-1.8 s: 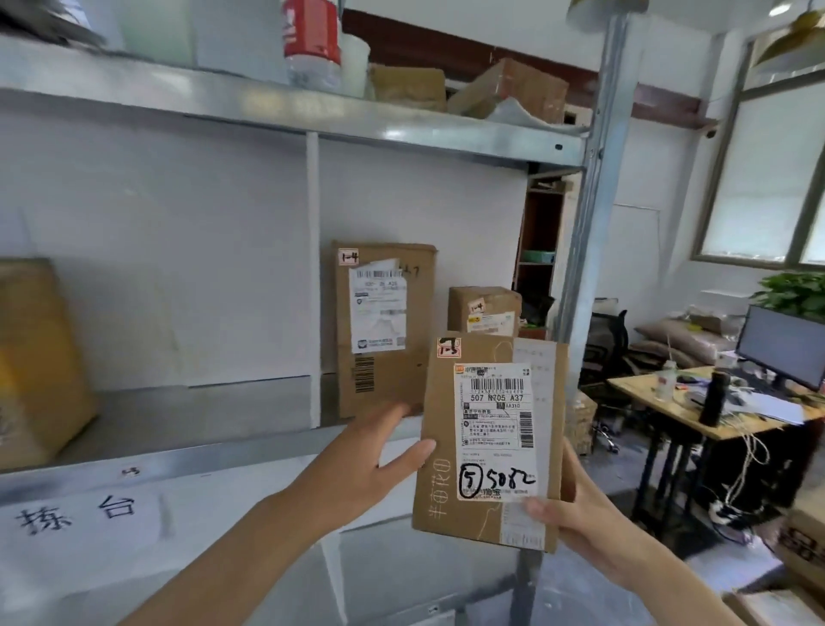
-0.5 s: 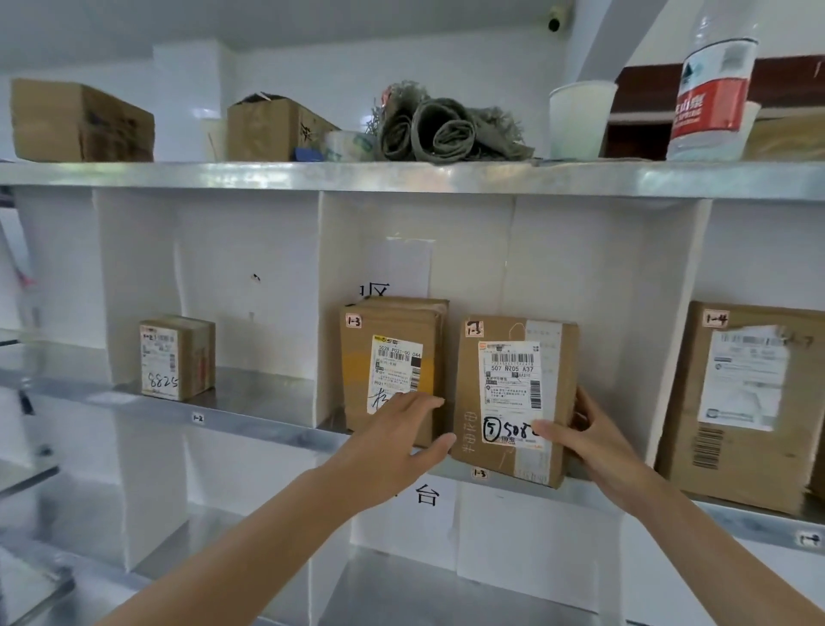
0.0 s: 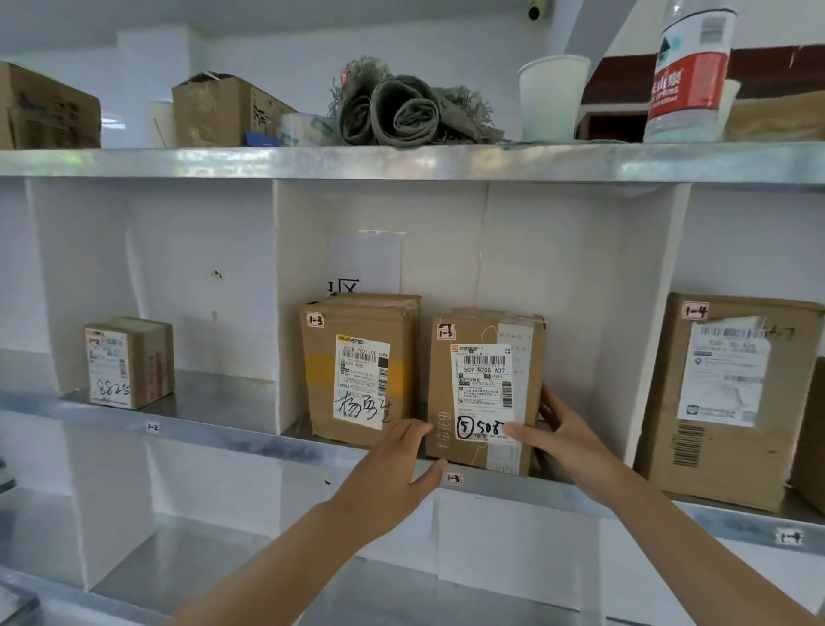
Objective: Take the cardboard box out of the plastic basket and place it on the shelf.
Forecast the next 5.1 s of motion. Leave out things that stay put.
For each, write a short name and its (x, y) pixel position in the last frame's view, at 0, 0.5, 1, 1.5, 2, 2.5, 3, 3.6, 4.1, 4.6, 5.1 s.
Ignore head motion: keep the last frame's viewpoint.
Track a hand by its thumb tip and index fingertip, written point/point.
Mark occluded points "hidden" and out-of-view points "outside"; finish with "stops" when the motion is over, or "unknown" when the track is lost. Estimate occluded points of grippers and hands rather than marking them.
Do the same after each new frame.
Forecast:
left hand: (447, 456)/(440, 419) (479, 496)/(473, 459) outside/(714, 558) outside unknown
right hand: (501, 431)/(517, 372) (550, 497)/(556, 461) outside outside unknown

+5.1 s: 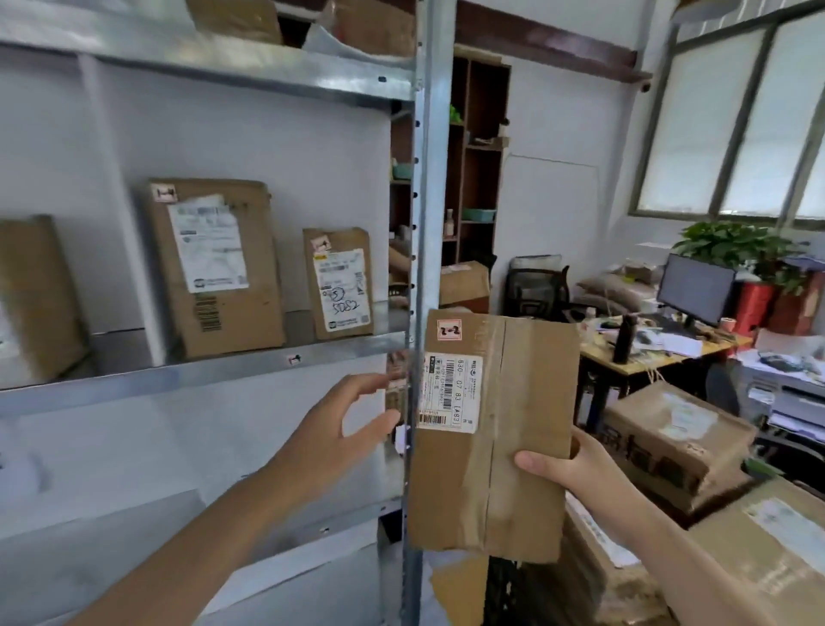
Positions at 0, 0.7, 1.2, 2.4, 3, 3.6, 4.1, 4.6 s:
long taped cardboard box labeled 2-2: (494, 435) (68, 582) outside outside outside outside outside outside
left hand: (399, 411)/(393, 378) outside unknown
right hand: (520, 467)/(516, 418) outside/(182, 509) outside outside outside outside outside outside

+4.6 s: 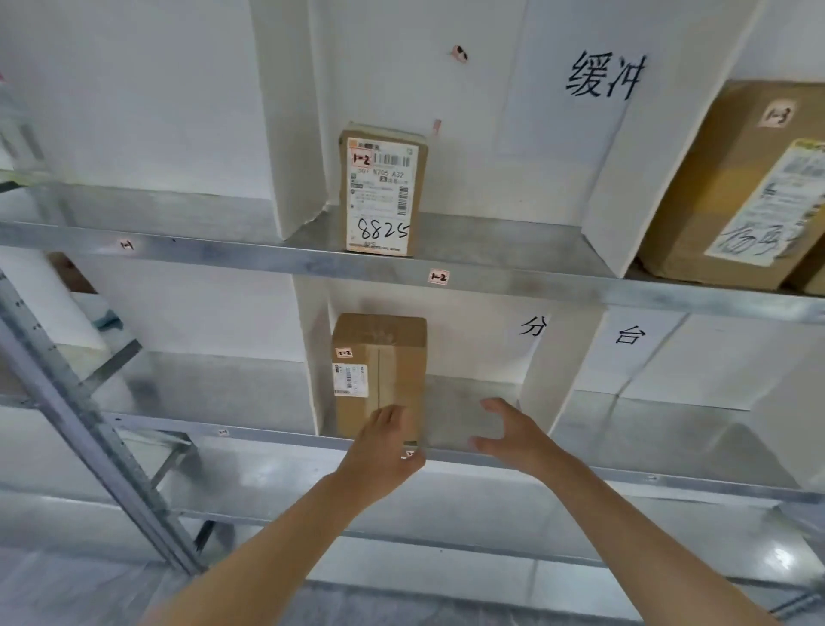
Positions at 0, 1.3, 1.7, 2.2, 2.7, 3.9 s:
left hand: (422, 442)/(412, 409) outside outside outside outside outside
right hand: (468, 440)/(480, 402) outside outside outside outside outside

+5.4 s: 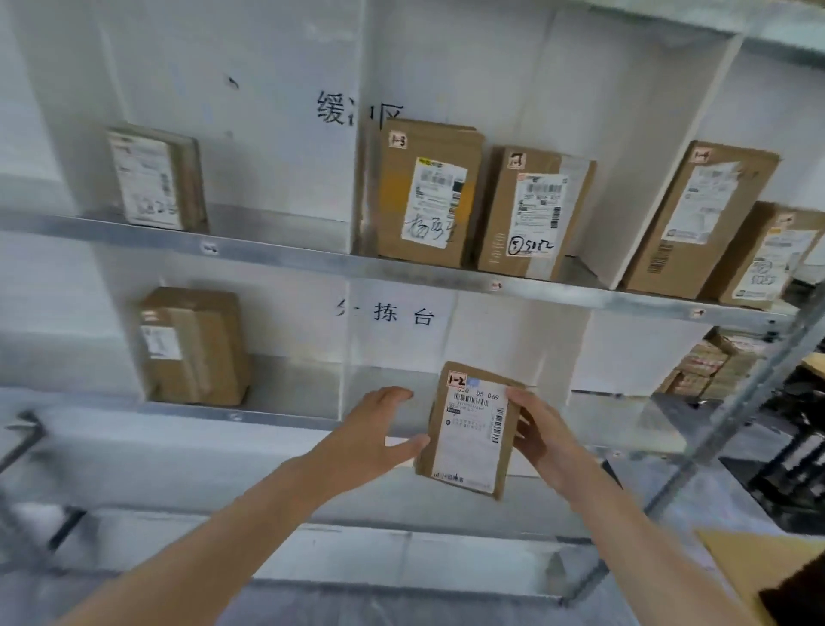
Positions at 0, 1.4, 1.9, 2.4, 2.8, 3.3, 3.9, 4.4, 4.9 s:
small cardboard box with large white label 1-2: (470, 430) outside (145, 198) (238, 188) (251, 186) (257, 188) (257, 188) (257, 188) hidden
left hand: (428, 433)/(416, 387) outside (103, 204)/(119, 168) (208, 229)/(214, 202) (232, 224)/(232, 206) (213, 243)/(207, 218) (244, 336)/(261, 294) (452, 422)/(464, 363) outside
right hand: (502, 390)/(493, 397) (15, 186)/(24, 196) (196, 160)/(191, 169) (271, 159)/(265, 157) (272, 176)/(282, 153) (268, 239)/(319, 202) (282, 354)/(315, 309) (473, 440)/(505, 390) outside

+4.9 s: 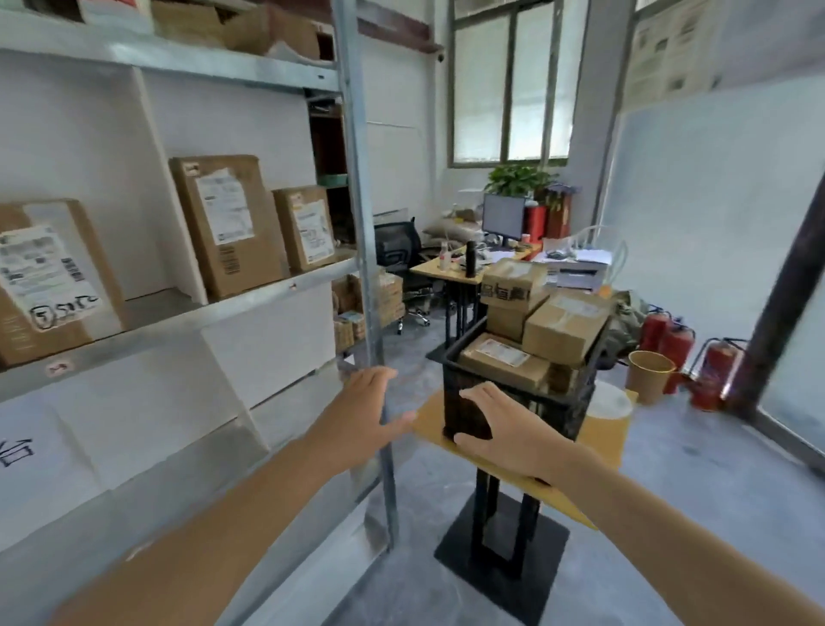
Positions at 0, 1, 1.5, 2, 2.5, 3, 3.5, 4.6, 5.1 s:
taped cardboard box marked 7786: (566, 327) (566, 327) (567, 328) (559, 327) (592, 306) (573, 307) (499, 301) outside hidden
left hand: (419, 407)/(399, 364) (533, 323)/(526, 301) (551, 313)/(542, 296) (546, 318)/(538, 306) (537, 305)/(531, 291) (516, 309)/(508, 294) (480, 306)/(461, 291) outside unknown
right hand: (450, 433)/(461, 391) (576, 327)/(588, 343) (577, 314)/(579, 336) (564, 318)/(563, 335) (595, 312)/(594, 323) (579, 329)/(581, 327) (519, 327)/(516, 323) outside unknown

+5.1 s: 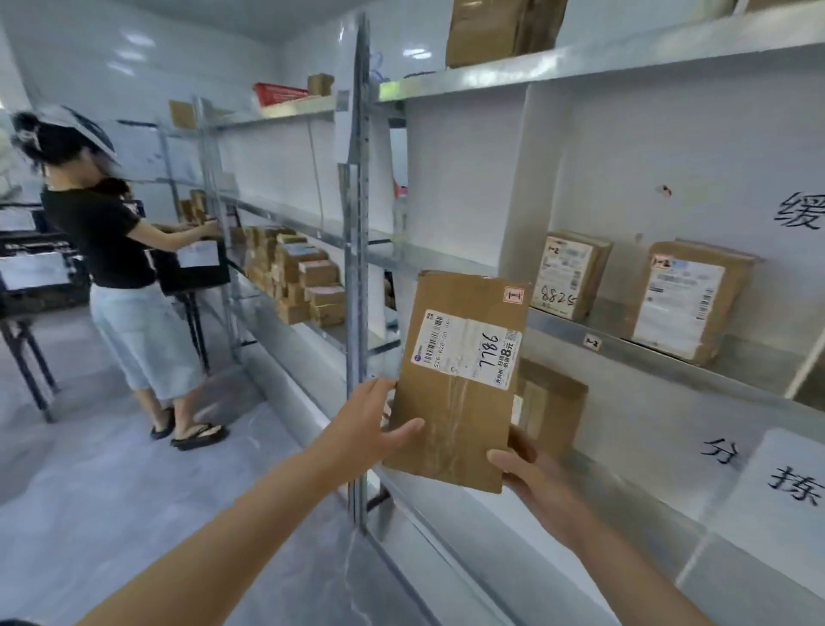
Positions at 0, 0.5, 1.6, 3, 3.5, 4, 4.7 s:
taped cardboard box marked 7786: (458, 379) (410, 271) (414, 206) (404, 203) (404, 203) hidden hidden
left hand: (426, 417)/(405, 380) (387, 302)/(364, 277) (376, 239)/(373, 220) (394, 253)/(393, 235) (501, 303)/(514, 268) outside unknown
right hand: (483, 460)/(485, 421) (428, 327)/(432, 310) (415, 244)/(440, 238) (418, 259)/(436, 245) (531, 305)/(548, 288) outside unknown

